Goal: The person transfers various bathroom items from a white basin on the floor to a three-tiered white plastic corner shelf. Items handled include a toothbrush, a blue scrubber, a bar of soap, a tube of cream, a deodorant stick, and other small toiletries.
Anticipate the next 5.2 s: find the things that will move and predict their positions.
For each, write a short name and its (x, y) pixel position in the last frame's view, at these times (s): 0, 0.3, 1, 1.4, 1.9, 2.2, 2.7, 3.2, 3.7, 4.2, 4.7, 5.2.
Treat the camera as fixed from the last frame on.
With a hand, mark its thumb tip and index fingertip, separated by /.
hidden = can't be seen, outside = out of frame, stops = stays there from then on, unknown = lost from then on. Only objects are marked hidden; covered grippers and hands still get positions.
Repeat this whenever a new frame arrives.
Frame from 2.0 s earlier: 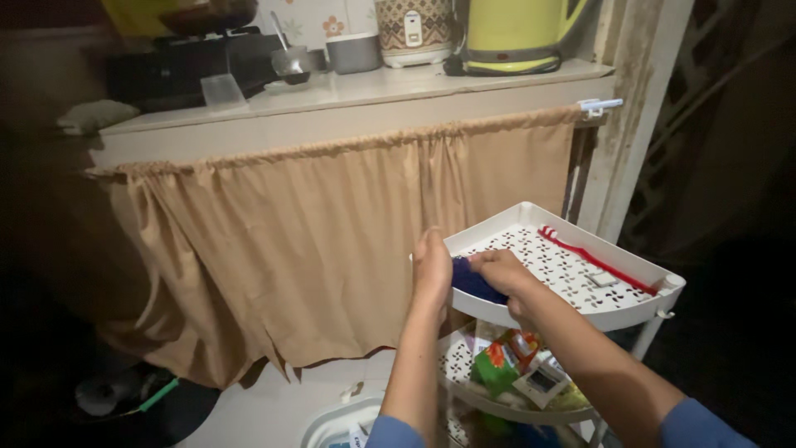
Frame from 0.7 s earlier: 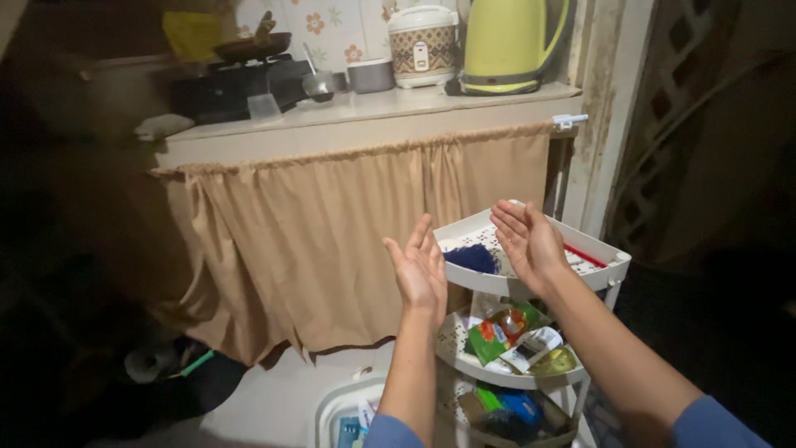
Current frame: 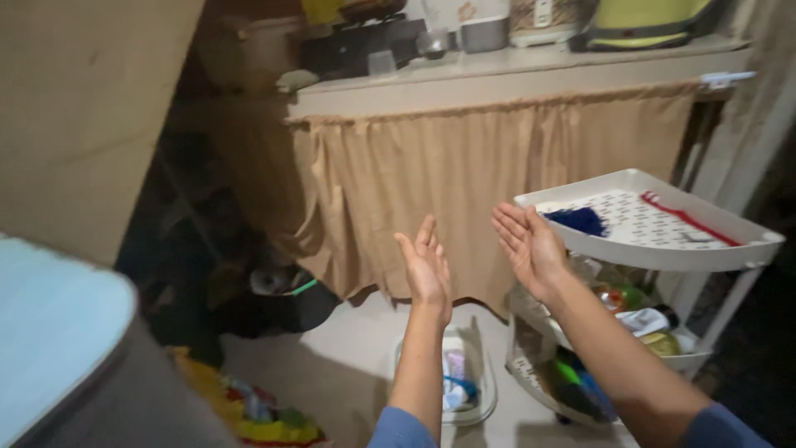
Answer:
blue toothbrush: (460, 383) (460, 383) (460, 383) (460, 383) (460, 383) (460, 383) (460, 383) (460, 383) (441, 380) (447, 317) (496, 227) (558, 204)
left hand: (398, 237)/(431, 218) (348, 261)/(383, 242) (360, 272)/(394, 257) (368, 277)/(401, 263) (384, 288)/(414, 275) (390, 284)/(421, 271) (398, 306)/(425, 295) (416, 366)/(435, 366) (423, 384)/(443, 383) (429, 335)/(450, 327) (467, 250)/(498, 236) unknown
right hand: (533, 208)/(500, 206) (479, 233)/(452, 233) (489, 250)/(461, 251) (493, 257)/(465, 258) (500, 265)/(471, 266) (503, 266)/(474, 267) (486, 288)/(460, 289) (461, 350)/(450, 361) (448, 376)/(449, 376) (455, 335)/(455, 324) (504, 253)/(504, 238) (564, 238)/(563, 218)

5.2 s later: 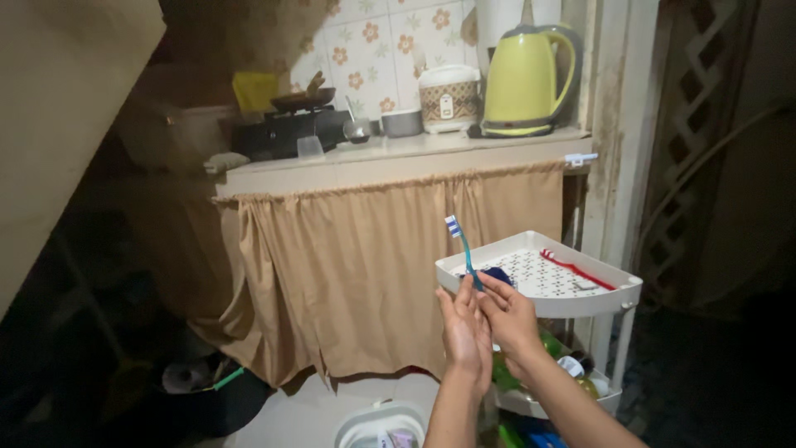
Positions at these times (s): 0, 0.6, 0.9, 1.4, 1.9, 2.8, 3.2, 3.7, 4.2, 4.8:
blue toothbrush: (470, 264) (490, 270) (498, 272) (495, 284) (501, 282) (523, 274) (565, 264) (567, 272) (580, 274) (580, 274)
right hand: (479, 295)/(477, 276) (503, 300)/(500, 283) (509, 301)/(503, 287) (505, 306)/(497, 294) (508, 305)/(506, 291) (524, 286)/(523, 277) (565, 266)/(568, 263) (574, 273)/(577, 272) (517, 246)/(513, 239) (409, 305)/(399, 299)

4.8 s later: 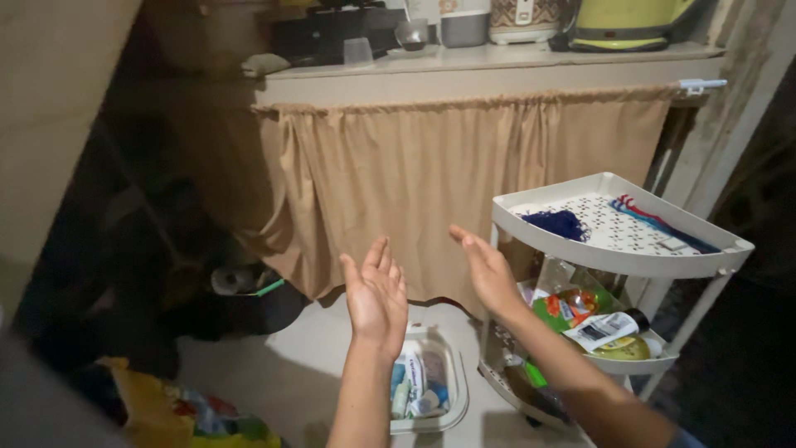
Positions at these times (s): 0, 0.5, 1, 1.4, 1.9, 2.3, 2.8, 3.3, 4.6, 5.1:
white tube with green label and black cap: hidden hidden hidden (423, 397) (423, 397) (431, 352) (443, 281) (474, 226) (650, 203) (649, 216)
left hand: (343, 257)/(384, 239) (324, 282)/(356, 264) (347, 294)/(373, 285) (374, 336)/(394, 331) (399, 376)/(413, 380) (410, 386)/(426, 394) (435, 290)/(436, 281) (465, 233)/(467, 222) (608, 183)/(655, 187) (627, 179)/(651, 202)
right hand: (469, 240)/(454, 232) (485, 270)/(469, 262) (492, 284)/(478, 281) (477, 318)/(466, 321) (436, 381)/(435, 378) (428, 393)/(426, 391) (452, 268)/(446, 268) (491, 234)/(485, 227) (660, 214)/(658, 203) (660, 231)/(663, 218)

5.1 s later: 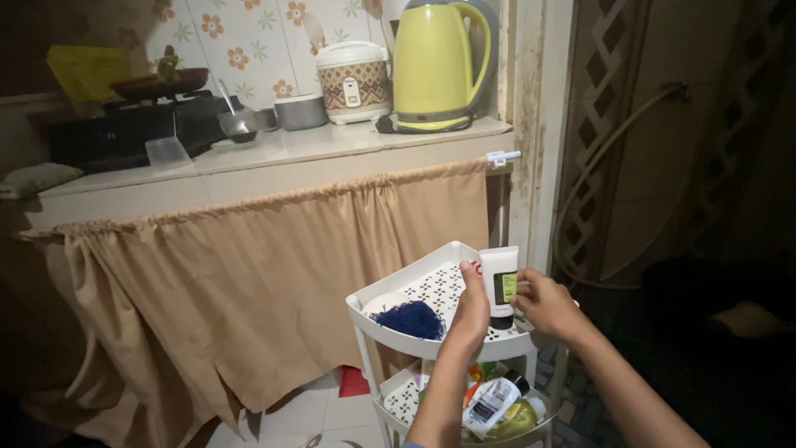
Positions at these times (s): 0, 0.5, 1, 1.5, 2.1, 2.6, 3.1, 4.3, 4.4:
left hand: (465, 264)/(497, 276) (459, 269)/(494, 277) (363, 331)/(405, 298) outside/(251, 403) outside/(210, 412) outside/(251, 406) (265, 446)/(307, 404) outside/(299, 440) outside
right hand: (514, 300)/(513, 285) (519, 289)/(513, 273) (460, 303)/(450, 276) (319, 416)/(308, 390) (303, 407)/(303, 371) outside/(285, 419) (274, 444)/(308, 407) outside/(315, 437) outside/(345, 435)

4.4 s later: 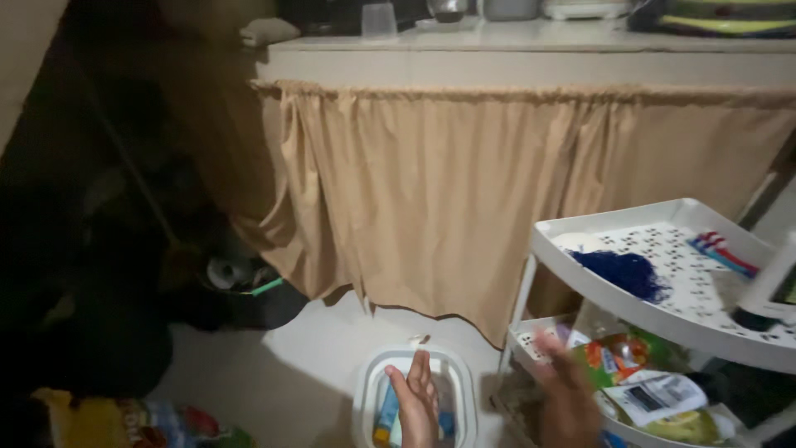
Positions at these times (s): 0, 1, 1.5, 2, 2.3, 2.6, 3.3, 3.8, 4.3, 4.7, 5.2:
roll-on deodorant with blue cap: hidden hidden hidden (425, 379) (430, 395) (446, 383) (481, 385) (494, 381) (537, 352) (473, 347) (781, 282)

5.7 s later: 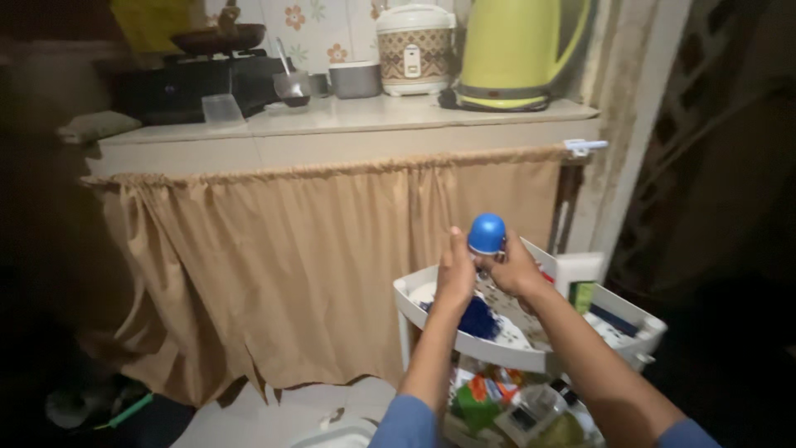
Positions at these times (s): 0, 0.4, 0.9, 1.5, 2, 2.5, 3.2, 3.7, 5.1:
white tube with green label and black cap: (578, 281) (578, 281) (578, 281) (556, 267) (490, 252) (497, 261) (496, 273) (496, 273) hidden
roll-on deodorant with blue cap: (486, 243) (464, 249) (462, 255) (462, 255) (462, 255) (462, 255) (462, 255) (462, 255) hidden
left hand: (454, 228)/(478, 238) (439, 231)/(457, 244) (431, 227)/(447, 228) (539, 265)/(544, 269) (472, 243)/(476, 247) (458, 248)/(479, 256) (393, 297)/(420, 294) outside/(257, 447) outside
right hand: (480, 262)/(493, 234) (461, 271)/(471, 239) (485, 268)/(507, 226) (557, 280)/(563, 259) (490, 268)/(499, 243) (500, 275)/(509, 255) (506, 302)/(505, 274) (347, 429)/(339, 412) outside

